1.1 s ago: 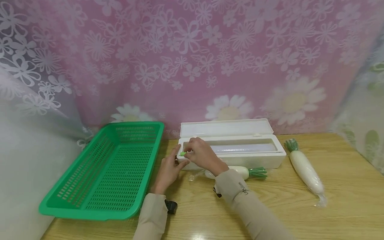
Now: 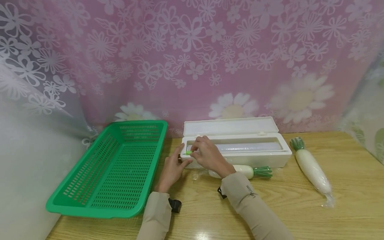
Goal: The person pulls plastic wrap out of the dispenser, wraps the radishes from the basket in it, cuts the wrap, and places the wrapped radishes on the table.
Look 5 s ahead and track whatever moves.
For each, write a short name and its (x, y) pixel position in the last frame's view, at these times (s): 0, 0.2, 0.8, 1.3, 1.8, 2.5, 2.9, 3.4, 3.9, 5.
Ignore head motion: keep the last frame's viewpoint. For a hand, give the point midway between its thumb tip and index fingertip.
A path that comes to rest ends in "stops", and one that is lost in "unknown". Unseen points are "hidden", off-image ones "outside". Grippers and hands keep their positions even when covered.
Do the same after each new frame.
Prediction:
green slide cutter: (188, 153) (189, 153) (204, 152) (227, 151) (253, 150) (279, 150) (287, 149) stops
sheet of clear plastic wrap: (206, 173) (206, 173) (206, 173) (206, 173) (206, 173) (206, 173) (206, 173) (206, 173) (236, 167) (236, 168)
left hand: (192, 151) (192, 151) (191, 151) (192, 152) (191, 152) (192, 152) (192, 152) (185, 150) (196, 152) (199, 157)
right hand: (195, 154) (197, 154) (211, 153) (233, 153) (258, 153) (284, 153) (292, 152) (294, 149) (284, 153) (282, 155)

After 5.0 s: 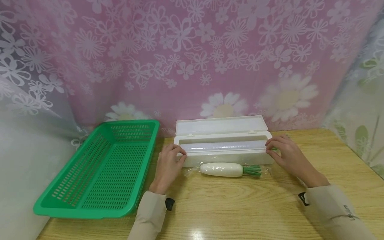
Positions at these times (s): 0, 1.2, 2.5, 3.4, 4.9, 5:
white radish with green top: (229, 170) (229, 180) (229, 182) (229, 189) (229, 179) (229, 178)
sheet of clear plastic wrap: (226, 165) (228, 171) (226, 188) (226, 199) (229, 179) (229, 178)
left hand: (190, 155) (188, 157) (183, 189) (203, 183) (209, 176) (209, 177)
right hand: (269, 152) (271, 152) (278, 203) (257, 197) (261, 172) (262, 172)

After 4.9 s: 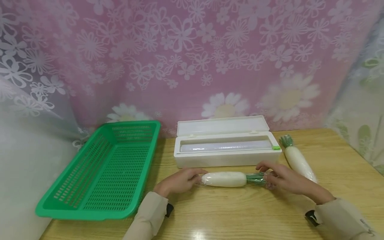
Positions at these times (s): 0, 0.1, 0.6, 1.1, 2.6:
left hand: (211, 177) (211, 178) (207, 178) (202, 177) (212, 181)

